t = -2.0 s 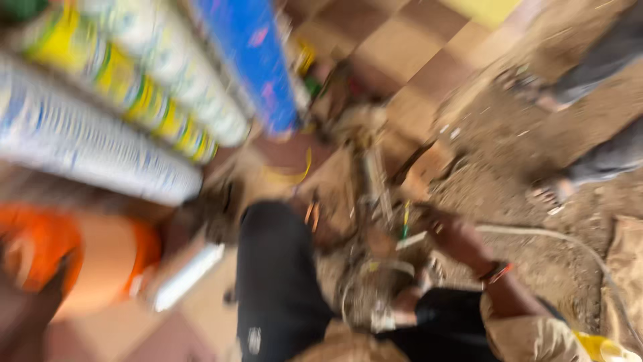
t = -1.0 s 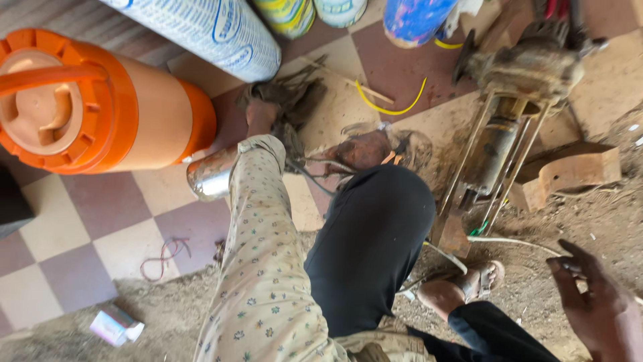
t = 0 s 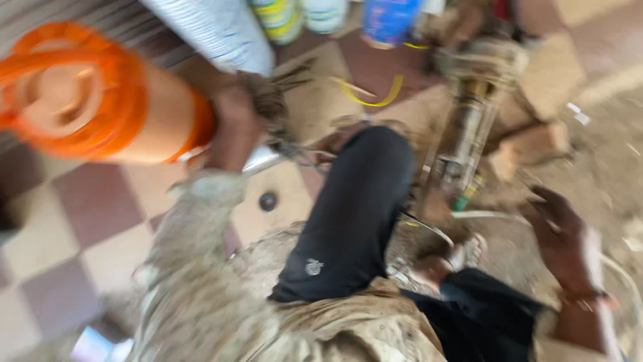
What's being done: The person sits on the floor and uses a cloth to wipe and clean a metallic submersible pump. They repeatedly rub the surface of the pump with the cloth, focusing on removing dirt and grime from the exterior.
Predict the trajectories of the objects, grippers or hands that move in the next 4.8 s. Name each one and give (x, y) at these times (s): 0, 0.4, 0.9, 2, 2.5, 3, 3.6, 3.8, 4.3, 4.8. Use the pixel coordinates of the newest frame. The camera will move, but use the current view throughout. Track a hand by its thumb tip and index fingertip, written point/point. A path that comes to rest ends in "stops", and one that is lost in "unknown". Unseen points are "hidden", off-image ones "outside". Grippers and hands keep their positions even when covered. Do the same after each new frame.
brown cloth rag: (261, 103) (463, 94) (534, 218) (456, 179) (467, 176) (475, 174) (509, 207) (500, 236) (431, 221) (444, 216)
left hand: (216, 53)/(230, 61) (405, 56)/(400, 61) (542, 218)/(537, 196) (414, 145)/(442, 155) unknown
right hand: (516, 201)/(524, 180) (483, 208)/(490, 179) (493, 208)/(484, 192) (473, 214)/(477, 200) (366, 199)/(367, 187) (396, 207)/(403, 190) (514, 221)/(492, 197) (495, 229)/(478, 202) (448, 235)/(439, 213) (405, 242)/(415, 235)

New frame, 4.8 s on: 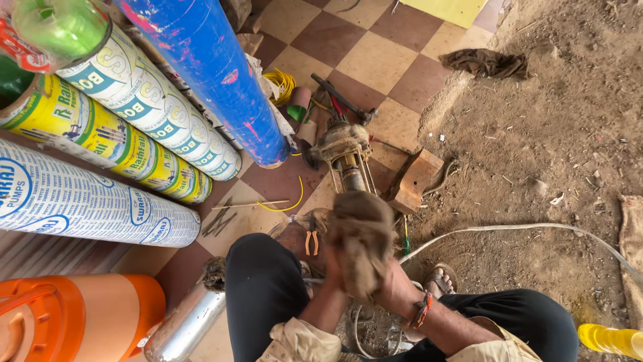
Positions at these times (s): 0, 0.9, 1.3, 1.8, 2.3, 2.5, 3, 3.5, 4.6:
brown cloth rag: (362, 239) (347, 264) (343, 257) (332, 257) (337, 263) (336, 262) (340, 259) (324, 248) (308, 251)
left hand: (346, 224)/(351, 218) (349, 236)/(362, 226) (332, 233)/(347, 221) (339, 233)/(354, 227) (326, 239)/(339, 233) (322, 238)/(339, 231) (320, 235)/(339, 225) (315, 231)/(331, 220) (298, 228)/(312, 216)
right hand: (360, 279)/(362, 269) (364, 245)/(359, 231) (361, 267)/(359, 227) (347, 282)/(345, 229) (350, 280)/(354, 230) (356, 265)/(361, 225) (360, 266)/(359, 234) (359, 265)/(354, 242) (350, 290)/(345, 254)

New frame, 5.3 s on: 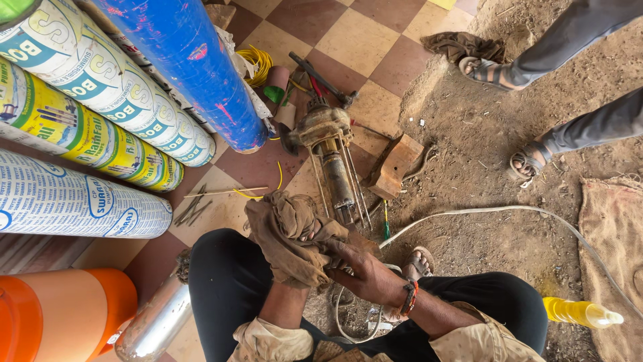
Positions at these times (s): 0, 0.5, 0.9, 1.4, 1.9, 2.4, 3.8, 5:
brown cloth rag: (291, 239) (291, 238) (293, 239) (293, 240) (292, 239) (296, 234) (203, 207) (402, 229)
right hand: (331, 276)/(322, 240) (330, 277)/(321, 240) (331, 277)/(324, 238) (332, 276)/(324, 238) (331, 275)/(322, 239) (341, 254)/(335, 246) (420, 191)/(414, 181) (388, 182)/(392, 167)

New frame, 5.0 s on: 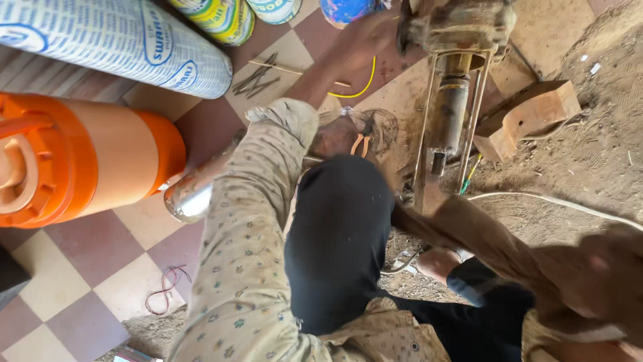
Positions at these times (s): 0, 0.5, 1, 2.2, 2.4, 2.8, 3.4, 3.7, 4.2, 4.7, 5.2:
brown cloth rag: (532, 266) (552, 217) (536, 225) (560, 233) (578, 260) (588, 336) (474, 312) (445, 231) (430, 209) (421, 196) (424, 193)
thin wooden stick: (286, 69) (286, 69) (281, 67) (242, 89) (251, 90) stops
short yellow wire piece: (360, 93) (360, 93) (342, 98) (396, 143) stops
left hand: (384, 51)/(389, 33) (322, 112)/(320, 81) (320, 116)/(320, 97) (297, 82)/(289, 82) (274, 65)/(273, 78) (339, 52)/(327, 62) (454, 311)/(474, 275) (426, 206)/(425, 206) (414, 247)/(411, 234) (395, 230)/(390, 222) (411, 231)/(407, 222)
right hand: (558, 203)/(576, 184) (564, 196)/(591, 178) (565, 210)/(602, 191) (610, 245)/outside (626, 259)/outside (621, 317)/outside (486, 328)/(565, 290) (456, 286)/(482, 261) (442, 206)/(449, 202) (448, 182)/(438, 181) (445, 184)/(460, 176)

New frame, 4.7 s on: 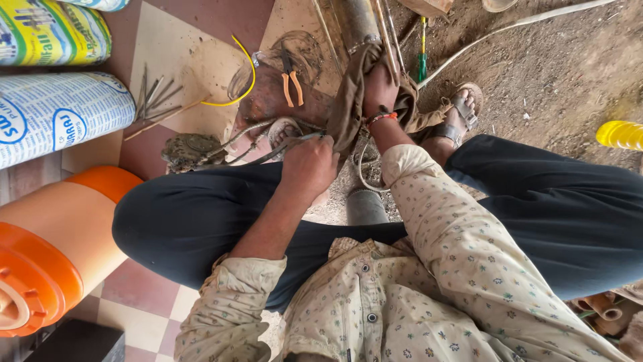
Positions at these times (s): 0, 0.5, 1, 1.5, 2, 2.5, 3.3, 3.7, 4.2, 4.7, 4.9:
brown cloth rag: (354, 99) (356, 93) (355, 92) (351, 91) (342, 97) (349, 88) stops
left hand: (336, 153)/(326, 150) (346, 147)/(335, 142) (343, 148)/(335, 144) (337, 159)/(340, 151) stops
right hand: (381, 62)/(374, 66) (387, 63)/(396, 44) (380, 45)/(382, 41) (377, 50)/(374, 46) (359, 55)/(378, 34) (369, 48)/(367, 41) (368, 44)/(364, 38) (361, 46)/(372, 33) (362, 45)/(368, 33) (362, 41)/(371, 21) (360, 40)/(370, 19)

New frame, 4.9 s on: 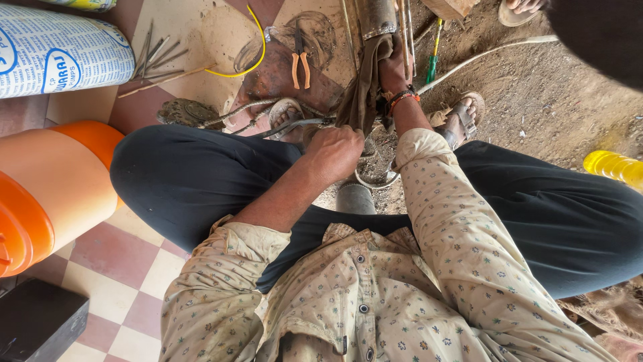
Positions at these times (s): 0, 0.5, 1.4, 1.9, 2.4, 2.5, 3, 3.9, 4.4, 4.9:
right hand: (378, 45)/(389, 26) (378, 41)/(387, 27) (383, 41)/(386, 34) (384, 41)/(385, 36) (381, 38)/(383, 34) (380, 38)/(383, 33) (379, 35)/(381, 30) stops

